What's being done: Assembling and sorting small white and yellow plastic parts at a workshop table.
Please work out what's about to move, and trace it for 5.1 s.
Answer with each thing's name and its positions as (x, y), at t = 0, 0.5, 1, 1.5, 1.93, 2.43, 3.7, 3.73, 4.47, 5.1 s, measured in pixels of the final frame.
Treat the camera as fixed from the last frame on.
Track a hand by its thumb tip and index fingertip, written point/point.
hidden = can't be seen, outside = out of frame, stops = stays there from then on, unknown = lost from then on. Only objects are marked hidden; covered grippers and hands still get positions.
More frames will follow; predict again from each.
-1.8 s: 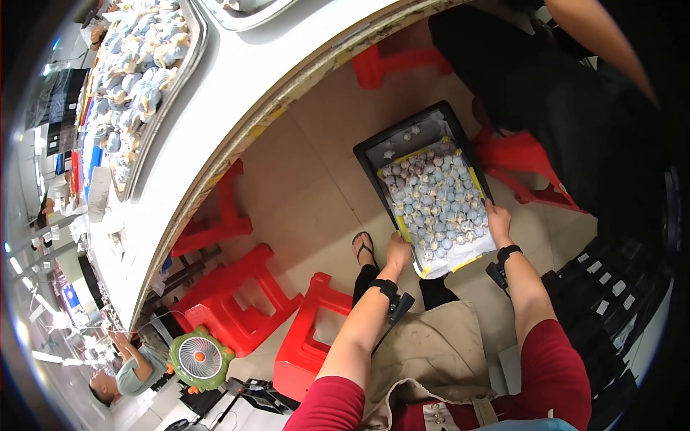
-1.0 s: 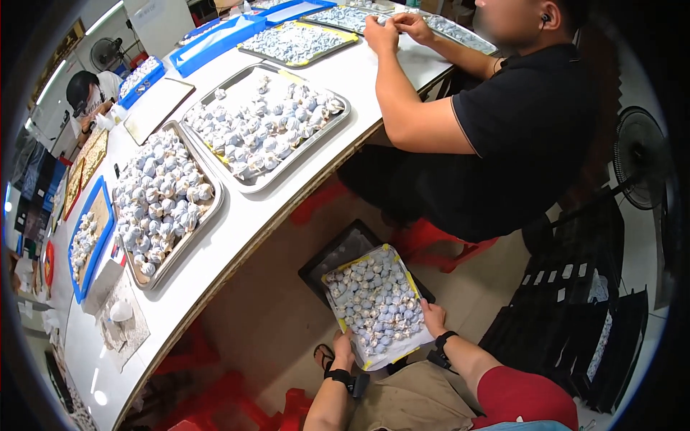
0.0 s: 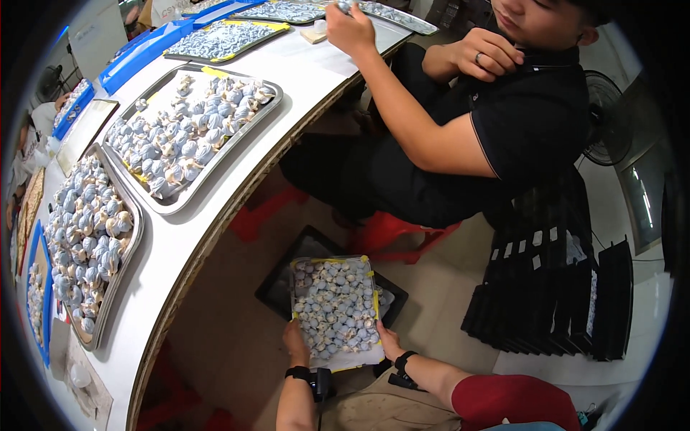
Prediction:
yellow-taped metal tray of figurines: (336, 310) (344, 296) (336, 292) (341, 287) stops
left hand: (296, 319)/(297, 316) (300, 289)/(297, 293) (295, 273)/(291, 276) (319, 280)/(309, 267) (319, 313)/(312, 304) (333, 384)/(329, 383) (534, 323)/(515, 294) (543, 326)/(525, 296) outside outside
right hand: (379, 322)/(375, 329) (368, 329)/(365, 331) (349, 333)/(345, 337) (345, 285)/(348, 273) (338, 299)/(337, 287) (389, 344)/(392, 340) (503, 262)/(470, 270) (518, 266)/(487, 274) (451, 323)/(437, 327) (87, 283)/(98, 281)

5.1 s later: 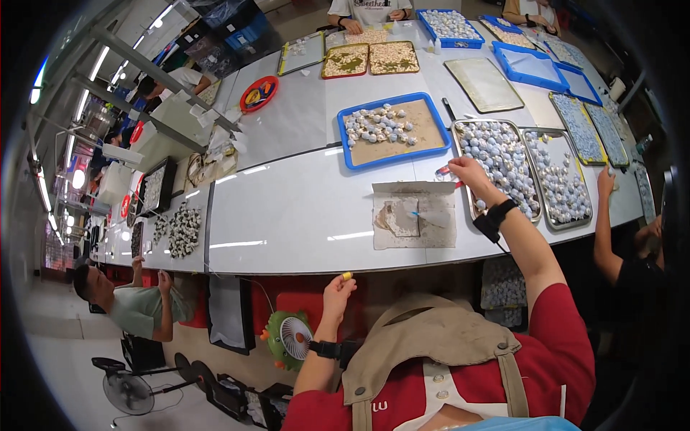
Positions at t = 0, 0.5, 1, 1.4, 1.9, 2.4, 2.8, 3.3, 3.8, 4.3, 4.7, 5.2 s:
blue plastic tray with cardboard liner and figurines: (392, 130) (390, 133) (388, 134) (418, 149) (526, 300) (549, 370) (547, 378) outside hidden hidden hidden hidden
left hand: (354, 282)/(352, 275) (359, 318)/(356, 313) (371, 299)/(366, 294) (334, 217)/(342, 212) (461, 250)/(466, 247) (548, 278)/(549, 279) (571, 291)/(568, 298) (600, 380)/(585, 395) (565, 351)/(556, 355) (563, 330)/(557, 333) outside unknown
right hand: (448, 165)/(449, 167) (436, 136)/(446, 131) (432, 139)/(437, 148) (481, 172)/(474, 177) (528, 356)/(522, 349) (516, 404)/(511, 390) (495, 399)/(492, 392) outside unknown

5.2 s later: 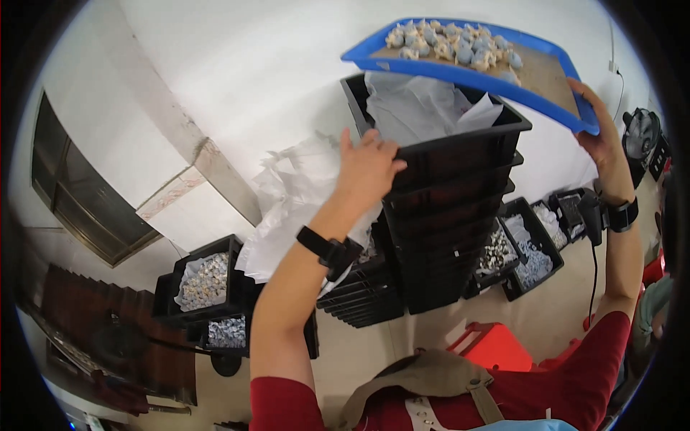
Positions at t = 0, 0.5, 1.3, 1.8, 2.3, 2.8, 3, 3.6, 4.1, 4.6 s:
blue plastic tray with cardboard liner and figurines: (474, 62) (482, 56) (511, 71) (553, 96) (554, 100) (554, 100) (559, 109) (556, 119) (523, 110) (477, 105)
bunch of nested black crates: (437, 145) (441, 134) (438, 147) (438, 147) (435, 155) (434, 165) (437, 157) (437, 154) (432, 163) (403, 173)
left hand: (400, 166)/(393, 147) (401, 148)/(391, 132) (414, 189)/(432, 157) (382, 192)/(400, 203) (386, 198)/(396, 203) (394, 217)/(399, 217) (394, 223)/(397, 222) (392, 221)/(396, 222) (380, 226)/(384, 223) (336, 222)/(344, 221)
right hand: (575, 85)/(563, 79) (572, 73)/(566, 77) (582, 86)/(571, 75) (565, 74)/(565, 78) (557, 71)/(555, 74) (559, 77)/(550, 75) (559, 79)/(558, 80) (562, 93)/(560, 93) (555, 105)/(553, 87) (545, 90)/(537, 89)

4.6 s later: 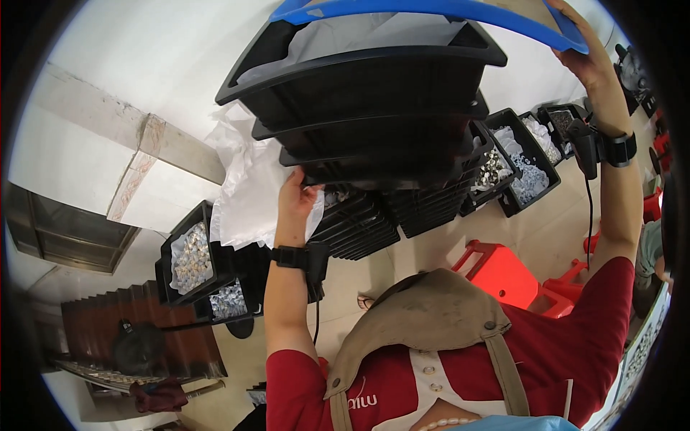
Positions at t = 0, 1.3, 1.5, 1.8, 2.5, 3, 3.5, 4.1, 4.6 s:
blue plastic tray with cardboard liner and figurines: (453, 4) (413, 18) (410, 11) outside (379, 10) (363, 26) (352, 13) outside (367, 11)
bunch of nested black crates: (364, 97) (329, 103) (322, 100) (323, 115) (326, 109) (333, 106) (338, 100) (346, 89) (335, 84)
left hand: (298, 167)/(307, 163) (261, 136)/(269, 138) (264, 144)/(270, 144) (261, 148)/(266, 148) (279, 140)/(286, 141) (272, 113)/(279, 116) (274, 110)/(283, 115) (277, 113)/(281, 119) (265, 122)/(283, 121)
right hand: outside (523, 13)/(504, 14) (526, 14)/(509, 17) outside outside outside outside outside outside

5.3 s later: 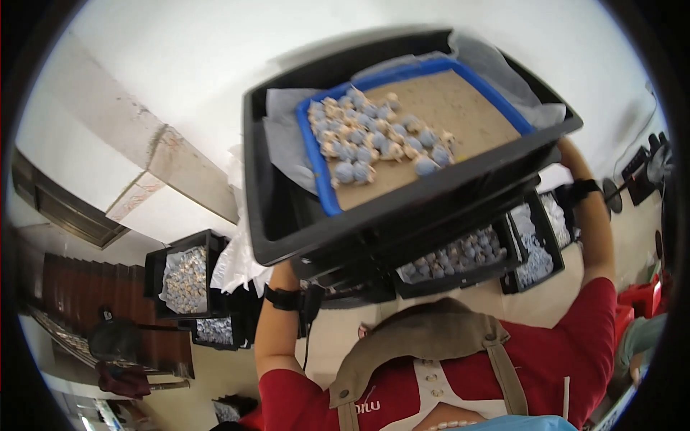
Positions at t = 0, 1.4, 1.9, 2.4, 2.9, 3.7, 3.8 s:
blue plastic tray with cardboard liner and figurines: (410, 138) (407, 86) (402, 84) hidden hidden hidden hidden
bunch of nested black crates: (404, 178) (390, 136) (393, 148) (393, 148) (393, 148) hidden hidden
pile of white liner sheets: (239, 242) (262, 234) (282, 203) (293, 216) (293, 216) hidden hidden
left hand: (296, 218)/(309, 212) (288, 189)/(285, 182) (325, 211)/(321, 190) (280, 242)/(269, 228) (346, 424)/(346, 421) outside outside
right hand: (549, 93)/(537, 103) (520, 139)/(508, 137) (524, 174)/(517, 171) (499, 269)/(496, 271) (387, 376)/(383, 375) outside outside

